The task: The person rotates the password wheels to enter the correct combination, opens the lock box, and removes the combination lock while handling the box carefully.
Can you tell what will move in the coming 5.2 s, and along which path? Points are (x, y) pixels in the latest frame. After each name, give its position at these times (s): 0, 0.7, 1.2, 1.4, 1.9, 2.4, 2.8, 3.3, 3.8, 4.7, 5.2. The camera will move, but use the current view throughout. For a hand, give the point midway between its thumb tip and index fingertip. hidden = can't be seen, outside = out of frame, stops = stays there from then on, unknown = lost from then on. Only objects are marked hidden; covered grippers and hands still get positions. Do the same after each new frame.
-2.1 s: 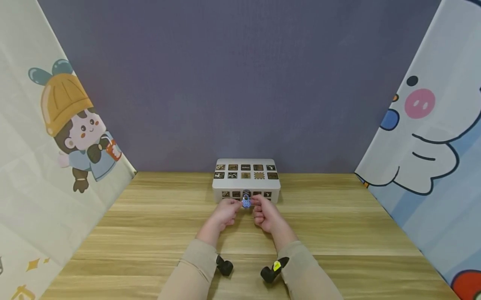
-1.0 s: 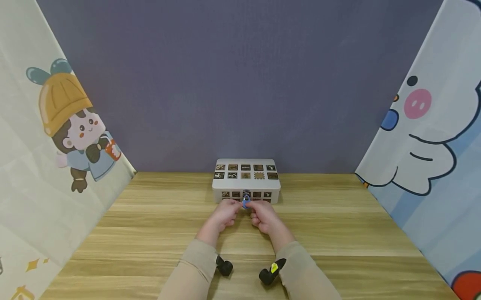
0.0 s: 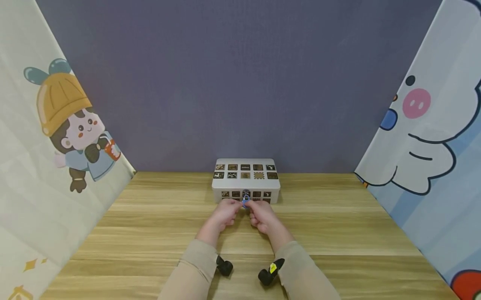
right hand: (246, 206) (245, 206) (245, 206) (246, 206) (251, 202) (253, 200) (251, 200) (247, 204) stops

